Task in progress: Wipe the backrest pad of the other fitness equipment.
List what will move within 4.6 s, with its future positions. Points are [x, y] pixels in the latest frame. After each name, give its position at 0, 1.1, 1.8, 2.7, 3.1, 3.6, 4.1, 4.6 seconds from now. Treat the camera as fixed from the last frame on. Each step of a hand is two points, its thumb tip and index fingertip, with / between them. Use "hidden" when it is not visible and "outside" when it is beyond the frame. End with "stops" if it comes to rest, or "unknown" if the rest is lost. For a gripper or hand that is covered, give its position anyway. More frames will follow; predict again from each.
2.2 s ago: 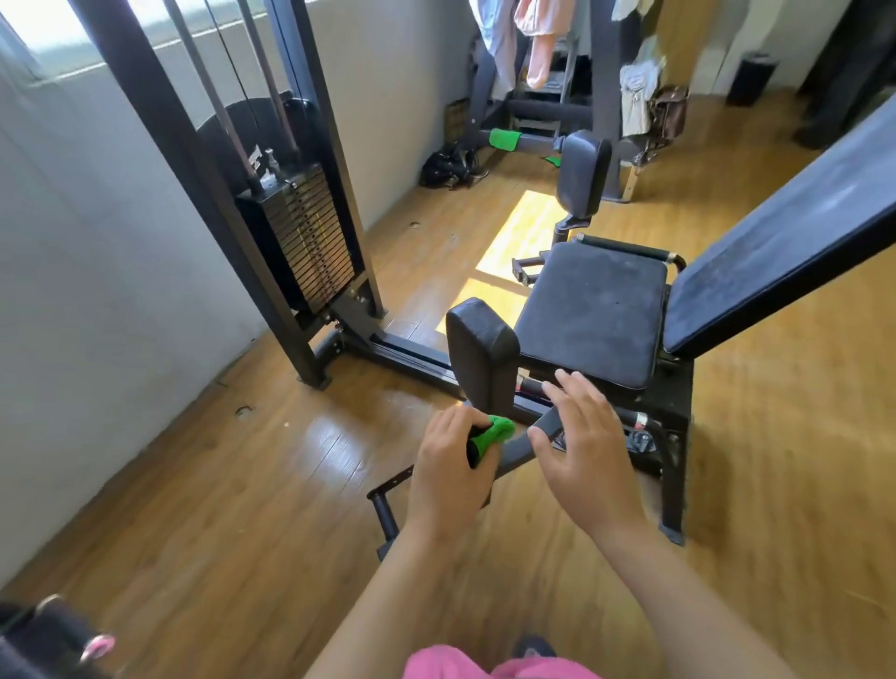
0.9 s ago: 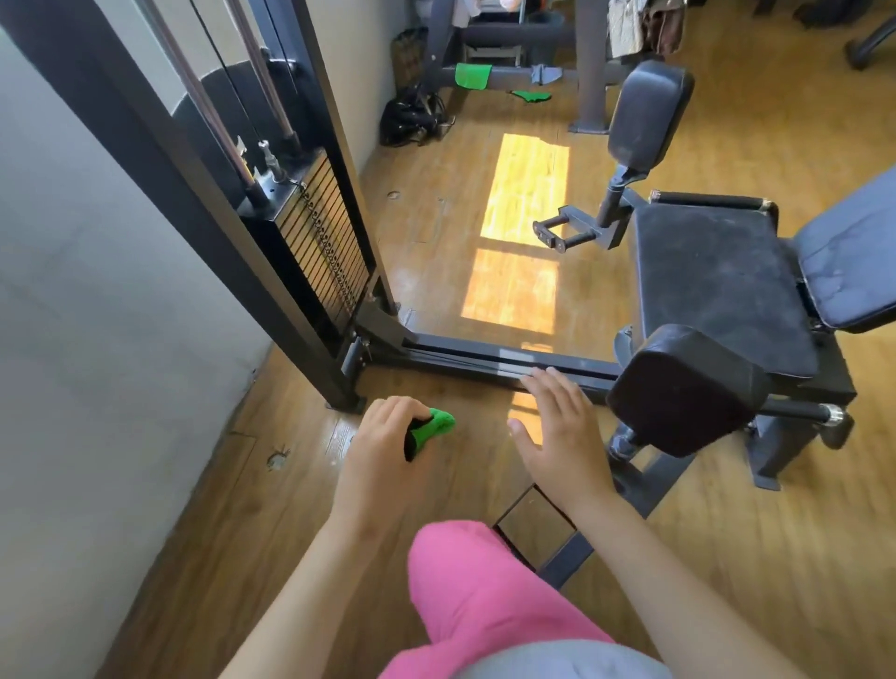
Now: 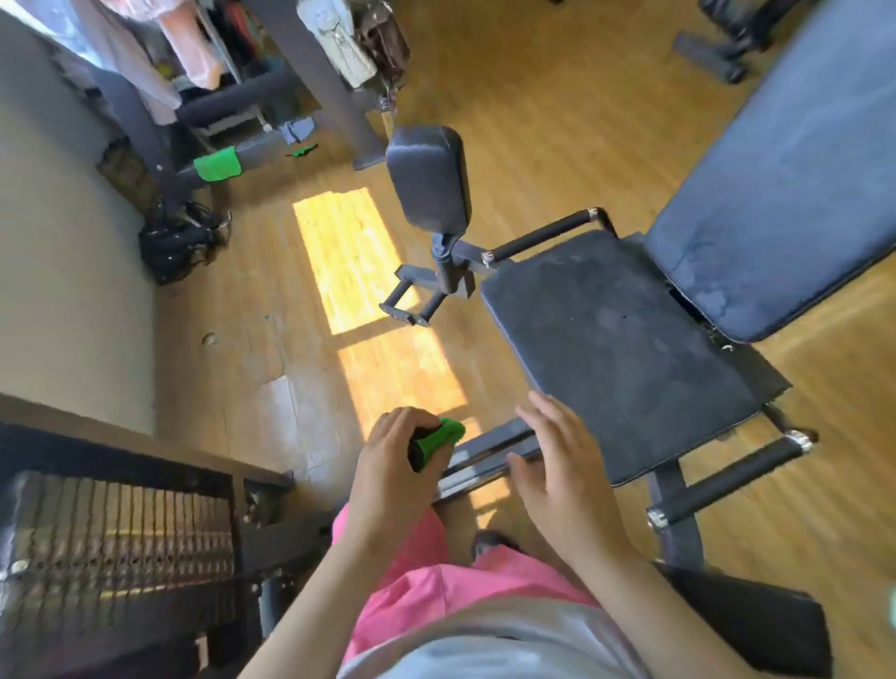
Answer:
green and black cleaning cloth: [435, 441] [587, 204] [652, 234] [659, 202] [692, 126] outside outside outside
left hand: [446, 447]/[440, 427] [577, 222]/[601, 192] [634, 224]/[647, 203] [671, 191]/[659, 183] [681, 130]/[688, 101] [751, 5]/outside outside outside
right hand: [512, 450]/[515, 413] [602, 217]/[602, 213] [691, 252]/[672, 248] [670, 216]/[686, 209] [697, 141]/[695, 135] outside outside outside

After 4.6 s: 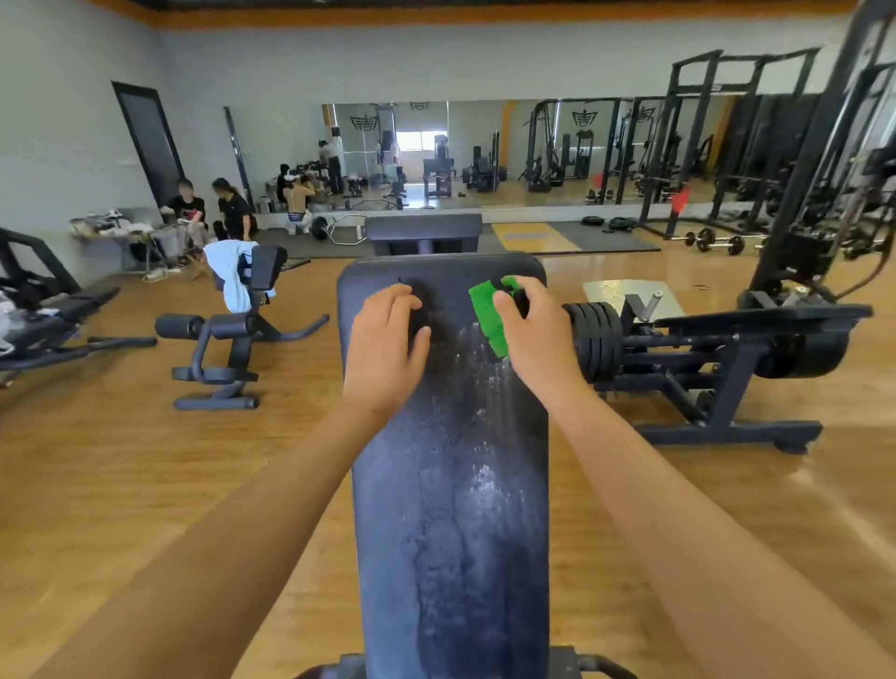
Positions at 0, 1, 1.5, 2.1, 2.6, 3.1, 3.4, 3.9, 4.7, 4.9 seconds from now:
green and black cleaning cloth: [494, 314] [420, 241] [433, 237] [401, 239] [408, 240] [480, 235] [416, 239] [548, 248] [563, 285] [562, 309]
left hand: [420, 330]/[414, 310] [395, 287]/[381, 259] [393, 287]/[379, 257] [395, 290]/[381, 259] [398, 289]/[364, 258] [396, 290]/[363, 261] [396, 291]/[363, 260] [380, 291]/[342, 266] [366, 366]/[348, 373] [367, 366]/[346, 372]
right hand: [500, 289]/[501, 281] [414, 233]/[416, 224] [424, 231]/[426, 225] [392, 235]/[393, 227] [398, 237]/[397, 231] [469, 234]/[474, 224] [410, 234]/[410, 223] [540, 239]/[542, 232] [562, 271]/[557, 270] [562, 294]/[560, 291]

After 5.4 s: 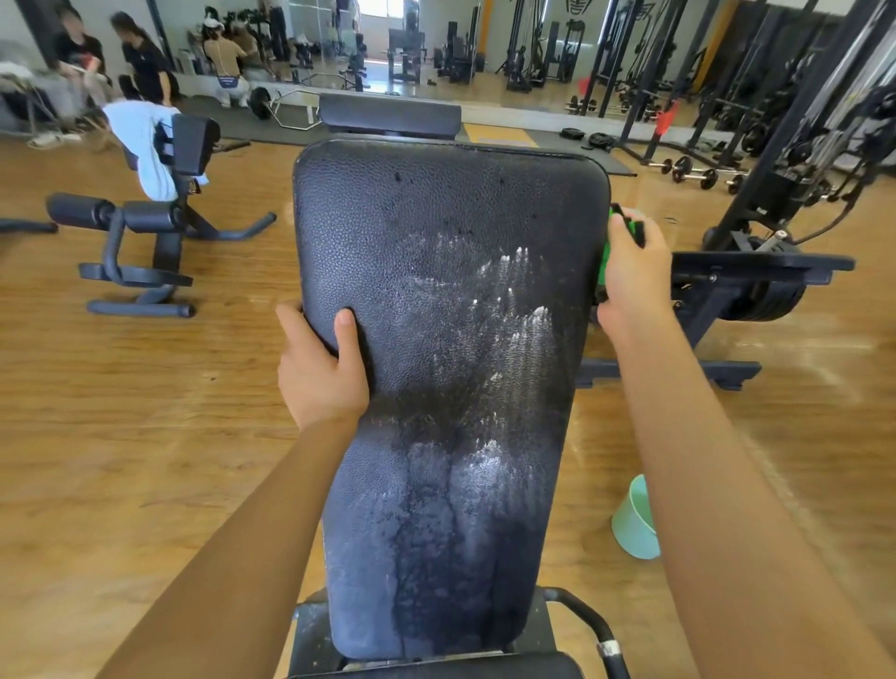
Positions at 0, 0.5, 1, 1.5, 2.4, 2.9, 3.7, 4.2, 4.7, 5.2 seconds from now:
green and black cleaning cloth: [616, 244] [594, 359] [592, 372] [598, 340] [572, 462] [577, 440] [576, 453] [569, 492] [551, 564] [558, 520]
left hand: [338, 309]/[309, 309] [335, 311]/[305, 309] [334, 309]/[304, 308] [332, 310]/[304, 312] [331, 312]/[303, 312] [332, 309]/[302, 315] [337, 314]/[302, 306] [316, 432]/[329, 440] [323, 457]/[334, 471] [324, 456]/[330, 473]
right hand: [610, 218]/[600, 214] [582, 329]/[580, 319] [584, 349]/[585, 337] [588, 327]/[591, 312] [562, 443]/[561, 430] [563, 420]/[562, 402] [564, 436]/[562, 421] [557, 476]/[565, 463] [539, 547]/[541, 533] [546, 504]/[550, 491]

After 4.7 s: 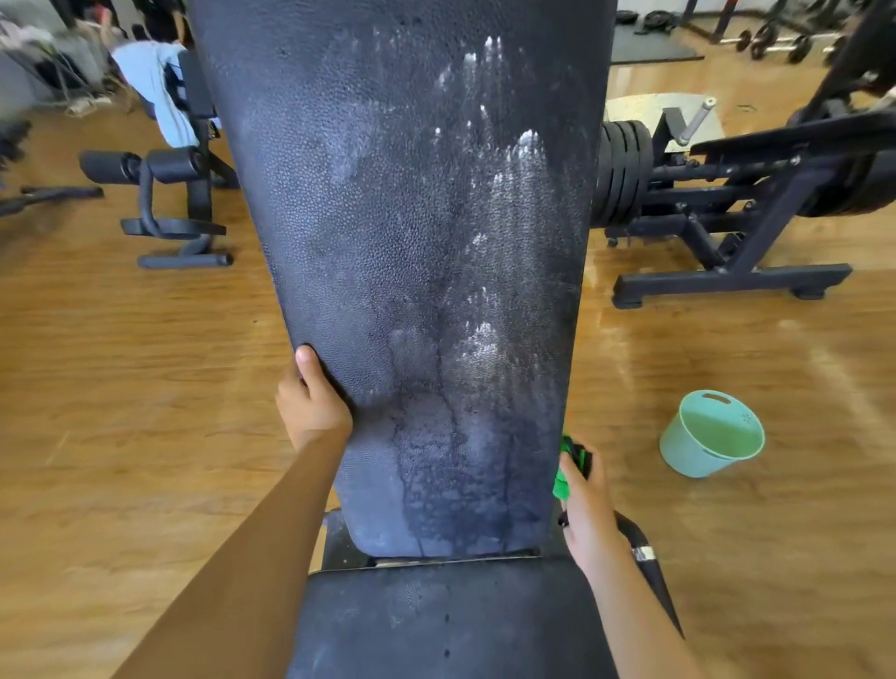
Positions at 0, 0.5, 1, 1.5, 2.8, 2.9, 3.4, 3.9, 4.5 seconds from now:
green and black cleaning cloth: [571, 468] [578, 421] [577, 431] [558, 528] [577, 426] [546, 449] [270, 496] [213, 470] outside
left hand: [296, 351]/[323, 373] [298, 350]/[321, 376] [291, 350]/[323, 374] [288, 349]/[324, 374] [299, 350]/[315, 350] [318, 359]/[313, 353] [232, 565]/[227, 514] [215, 466]/[238, 462] outside
right hand: [558, 451]/[560, 436] [565, 404]/[568, 390] [565, 416]/[565, 397] [543, 506]/[546, 491] [566, 414]/[574, 382] [533, 437]/[544, 401] [251, 521]/[262, 464] [263, 496]/[210, 470] outside

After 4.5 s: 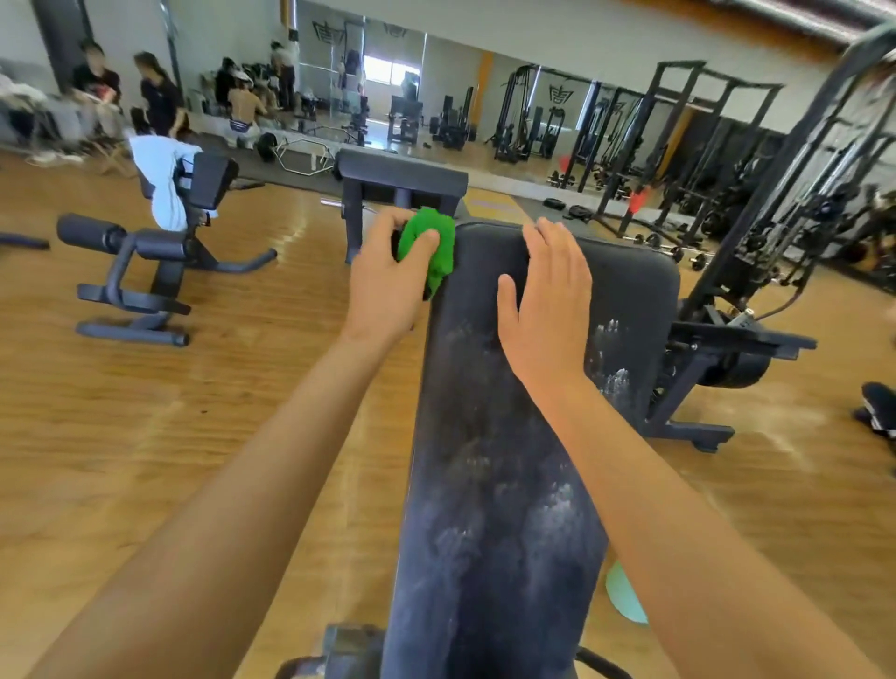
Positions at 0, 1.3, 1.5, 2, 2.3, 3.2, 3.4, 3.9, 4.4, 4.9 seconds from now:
green and black cleaning cloth: [427, 246] [409, 326] [407, 338] [413, 274] [403, 369] [399, 396] [403, 358] [536, 205] [518, 202] [483, 196]
left hand: [429, 228]/[428, 225] [415, 315]/[420, 315] [414, 326]/[416, 327] [423, 264]/[421, 263] [413, 357]/[412, 360] [407, 380]/[408, 384] [410, 341]/[418, 345] [546, 215]/[540, 201] [536, 215]/[537, 210] [501, 202]/[494, 198]
right hand: [512, 274]/[533, 232] [530, 303]/[546, 255] [490, 413]/[492, 367] [463, 432]/[472, 387] [462, 432]/[472, 387] [457, 435]/[468, 388] stops

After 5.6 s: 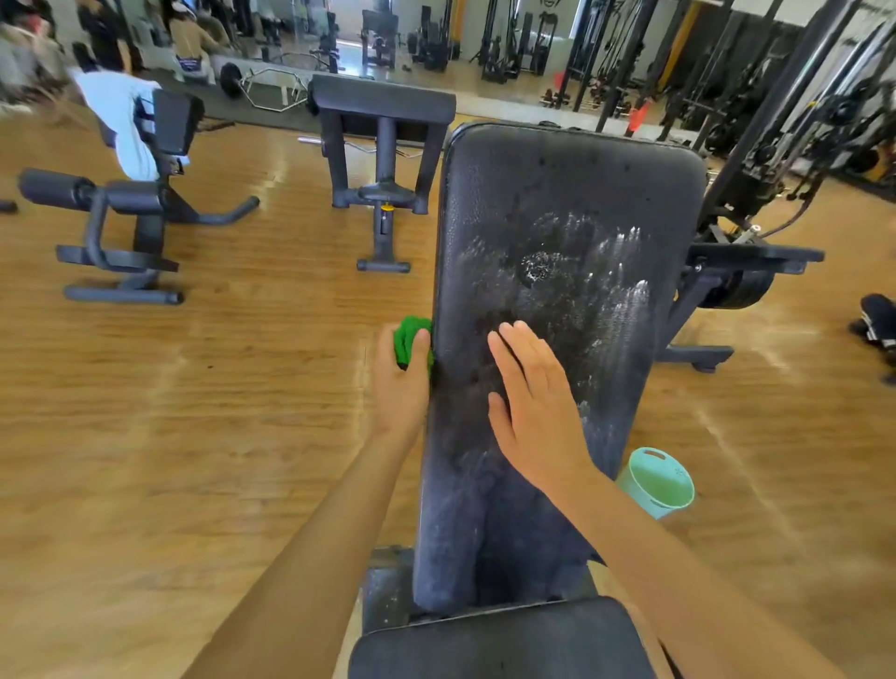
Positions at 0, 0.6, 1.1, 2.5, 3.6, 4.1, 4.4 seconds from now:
green and black cleaning cloth: [412, 342] [411, 377] [414, 328] [404, 483] [402, 534] [401, 563] [400, 583]
left hand: [423, 331]/[426, 341] [419, 367]/[420, 382] [417, 317]/[423, 333] [408, 469]/[415, 484] [407, 518]/[411, 536] [402, 550]/[407, 549] [398, 578]/[399, 575]
right hand: [500, 387]/[500, 331] [479, 484]/[481, 436] [471, 474]/[480, 429] stops

